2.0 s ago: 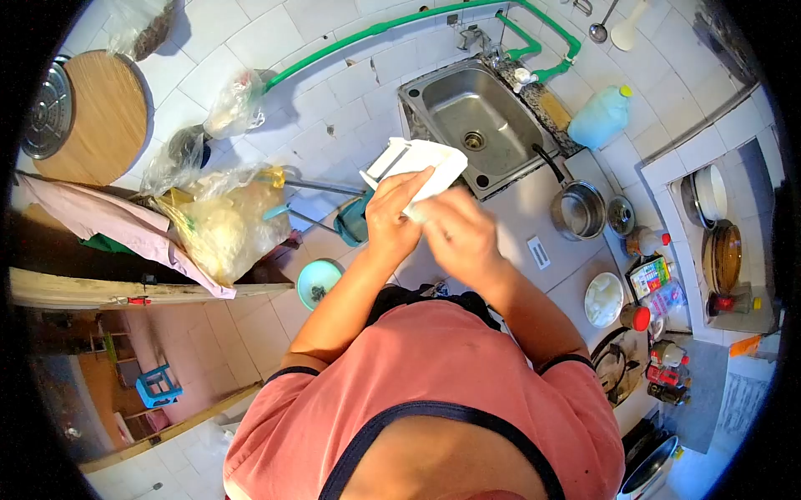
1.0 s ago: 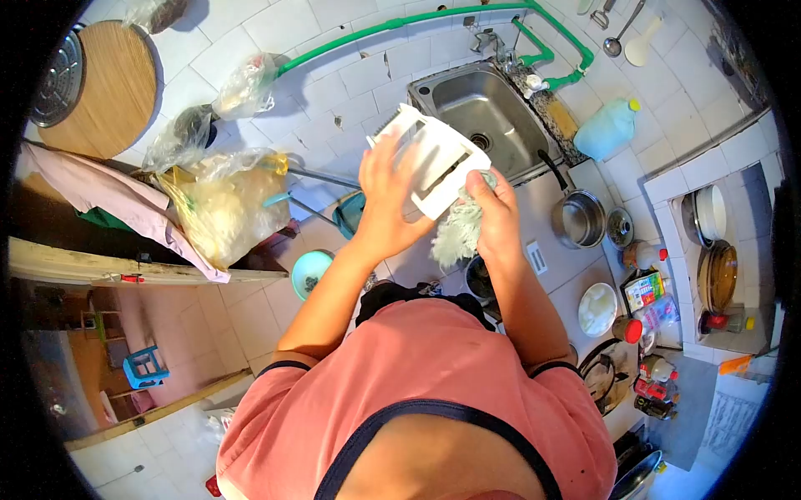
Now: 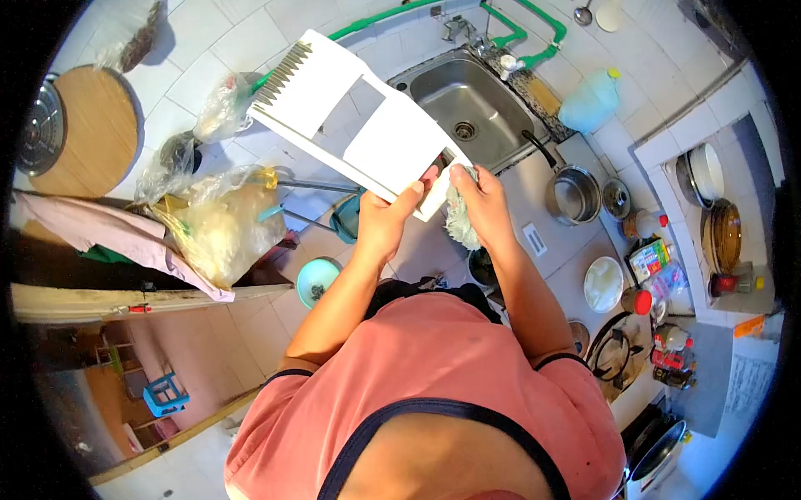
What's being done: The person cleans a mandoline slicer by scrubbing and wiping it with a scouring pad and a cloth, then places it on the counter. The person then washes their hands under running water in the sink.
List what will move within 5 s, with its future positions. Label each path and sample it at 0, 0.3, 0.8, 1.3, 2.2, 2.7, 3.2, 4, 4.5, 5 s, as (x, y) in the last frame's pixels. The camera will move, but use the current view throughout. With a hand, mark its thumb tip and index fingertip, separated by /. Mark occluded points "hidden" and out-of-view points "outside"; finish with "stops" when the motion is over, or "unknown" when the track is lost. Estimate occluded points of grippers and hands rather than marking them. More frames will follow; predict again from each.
white mandoline slicer: (373, 127) (370, 138) (408, 149) (374, 160) (398, 113) (415, 81) (398, 78) (460, 53) stops
pale green cloth: (462, 212) (471, 234) (507, 261) (485, 241) (554, 306) stops
silver-gray scouring pad: (456, 27) (456, 27) (456, 27) (456, 27) (456, 27) (456, 27) (461, 16) (595, 81) stops
left hand: (417, 184)/(419, 165) (407, 184)/(405, 167) (443, 194)/(441, 180) (408, 200)/(407, 186) (412, 143)/(415, 139) (407, 97)/(406, 100) (388, 99)/(388, 101) (448, 74)/(450, 79) stops
right hand: (455, 171)/(446, 174) (481, 203)/(474, 202) (518, 239)/(519, 228) (513, 228)/(519, 218) (554, 255)/(559, 252) (452, 38)/(448, 44) (454, 15)/(458, 19) (617, 84)/(611, 81) stops

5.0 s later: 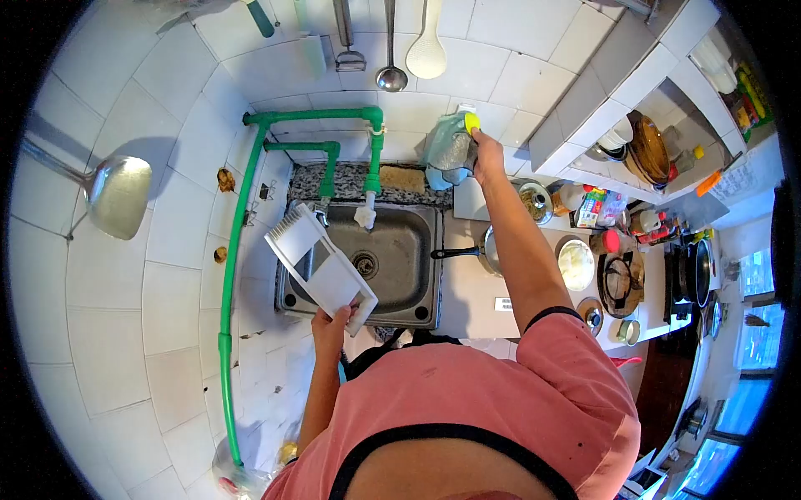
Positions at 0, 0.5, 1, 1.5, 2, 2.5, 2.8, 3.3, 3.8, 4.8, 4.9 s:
white mandoline slicer: (323, 269) (321, 292) (295, 285) (300, 313) (342, 342) (405, 407) (431, 441) (442, 451) (430, 429) (484, 417) (481, 423)
silver-gray scouring pad: (452, 147) (447, 148) (405, 274) (391, 315) (392, 372) (442, 410) (458, 421) (488, 438) (539, 411) (535, 430) (539, 443)
left hand: (345, 309)/(344, 301) (345, 332)/(345, 325) (324, 321)/(330, 303) (330, 352)/(322, 340) (373, 384)/(347, 380) (416, 435)/(395, 429) (416, 456)/(417, 442) (436, 457)/(394, 462) (395, 433)/(404, 415) (454, 418)/(470, 401) (455, 423)/(469, 405)
right hand: (475, 129)/(468, 131) (467, 128)/(458, 132) (399, 240)/(403, 234) (377, 307)/(375, 294) (378, 354)/(375, 342) (435, 412)/(439, 398) (463, 429)/(459, 419) (465, 436)/(460, 429) (531, 409)/(527, 402) (519, 443)/(515, 439) (526, 448)/(523, 449)

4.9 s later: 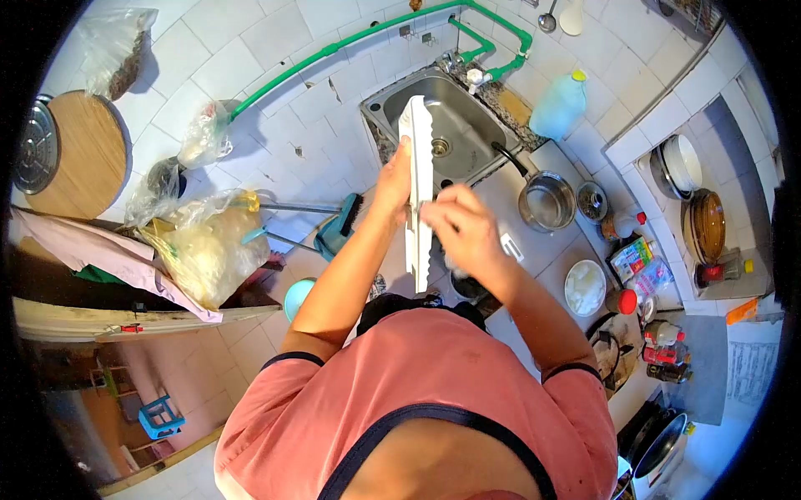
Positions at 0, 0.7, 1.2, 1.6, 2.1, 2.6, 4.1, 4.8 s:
white mandoline slicer: (418, 190) (432, 208) (407, 182) (383, 160) (418, 195) (410, 197) (421, 192) (401, 171)
silver-gray scouring pad: (448, 222) (461, 149) (437, 224) (421, 240) (454, 159) (443, 182) (453, 186) (400, 236)
left hand: (409, 140)/(429, 157) (422, 152)/(441, 172) (384, 129)/(412, 144) (348, 116)/(383, 124) (401, 137)/(424, 150) (399, 141)/(420, 155) (414, 136)/(434, 158) (399, 128)/(412, 142)
right hand: (433, 207)/(430, 203) (446, 139)/(448, 136) (422, 213)/(421, 210) (419, 238)/(418, 235) (431, 147)/(431, 143) (424, 163)/(428, 161) (438, 174)/(435, 171) (413, 239)/(406, 238)

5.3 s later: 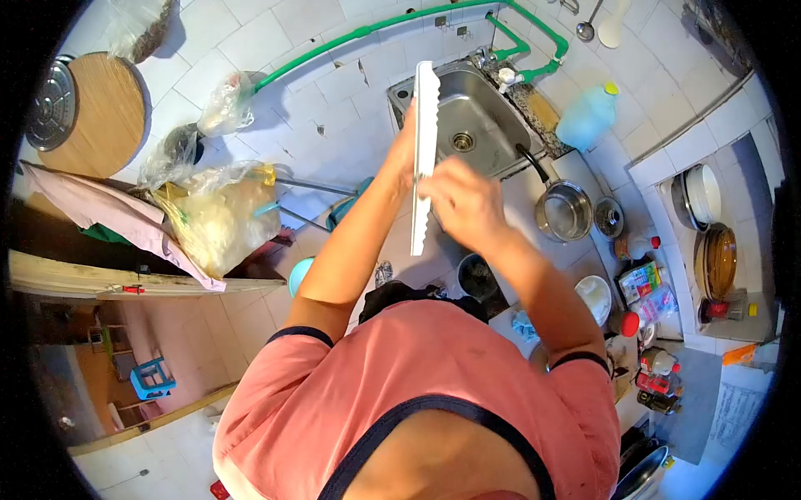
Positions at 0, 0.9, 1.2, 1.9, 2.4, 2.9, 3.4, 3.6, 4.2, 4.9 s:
white mandoline slicer: (424, 156) (416, 136) (436, 150) (436, 163) (442, 174) (445, 179) (457, 197) (444, 177) (449, 190) (424, 148)
silver-gray scouring pad: (428, 187) (426, 225) (470, 220) (494, 210) (487, 199) (492, 180) (510, 146) (492, 171) (497, 173) (477, 192)
left hand: (414, 96)/(443, 110) (396, 87)/(424, 108) (418, 95)/(433, 111) (417, 117)/(426, 121) (427, 130)/(429, 130) (435, 138)/(431, 139) (449, 156)/(446, 157) (432, 134)/(432, 138) (441, 149)/(437, 150) (398, 103)/(405, 107)
right hand: (436, 187)/(428, 189) (433, 232)/(432, 228) (470, 182)/(469, 178) (481, 196)/(486, 193) (474, 186)/(486, 185) (475, 146)/(487, 138) (497, 116)/(507, 110) (480, 145)/(488, 135) (483, 150)/(498, 140) (461, 175)/(467, 171)

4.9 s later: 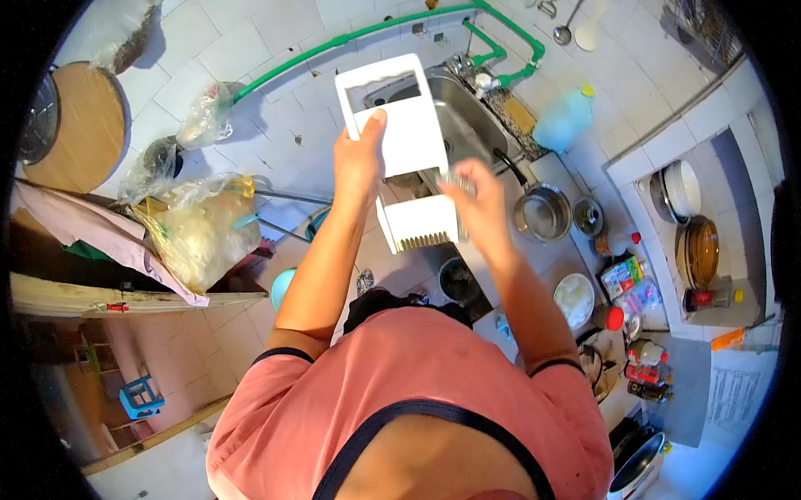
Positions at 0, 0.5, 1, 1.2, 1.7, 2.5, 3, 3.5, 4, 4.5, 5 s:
white mandoline slicer: (404, 157) (413, 155) (409, 146) (389, 132) (417, 169) (431, 180) (423, 167) (417, 163) (424, 171) (411, 154) (434, 181)
silver-gray scouring pad: (458, 200) (462, 193) (460, 210) (454, 234) (464, 203) (478, 183) (465, 199) (468, 205) (468, 208) (463, 249) (478, 197)
left hand: (378, 113)/(385, 117) (399, 105)/(400, 109) (382, 99)/(386, 104) (355, 88)/(363, 94) (406, 128)/(406, 133) (421, 134)/(420, 138) (407, 123)/(404, 126) (398, 120)/(401, 124) (411, 128)/(411, 132) (394, 108)/(394, 115) (430, 144)/(423, 142)
right hand: (442, 183)/(447, 180) (445, 153)/(451, 152) (445, 174)/(456, 168) (439, 213)/(447, 203) (451, 171)/(459, 165) (465, 150)/(473, 149) (455, 161)/(462, 156) (458, 171)/(463, 164) (455, 173)/(465, 169) (450, 228)/(458, 216) (469, 165)/(477, 158)

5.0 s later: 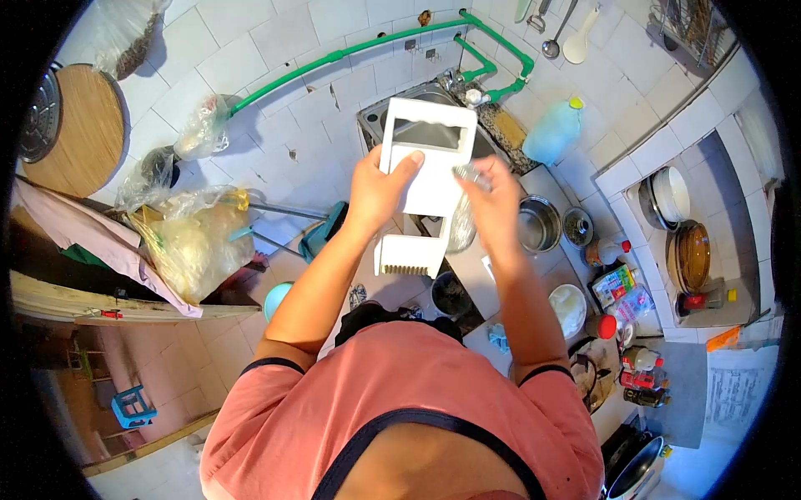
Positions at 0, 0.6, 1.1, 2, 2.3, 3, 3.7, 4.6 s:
white mandoline slicer: (423, 194) (410, 213) (395, 174) (365, 147) (369, 153) (350, 150) (356, 151) (355, 139)
silver-gray scouring pad: (466, 209) (487, 171) (465, 211) (448, 223) (457, 229) (466, 227) (443, 212) (438, 211)
left hand: (419, 157)/(412, 156) (424, 183)/(414, 178) (409, 151)/(391, 128) (414, 172)/(414, 154) (418, 178)/(417, 158) (414, 173)/(409, 160) (413, 171)/(407, 158) (420, 166)/(413, 154)
right hand: (456, 178)/(464, 171) (473, 167)/(476, 147) (447, 172)/(457, 155) (462, 158)/(456, 151) (476, 156)/(457, 159) (470, 192)/(464, 183) (440, 177)/(449, 162) (437, 169)/(443, 167)

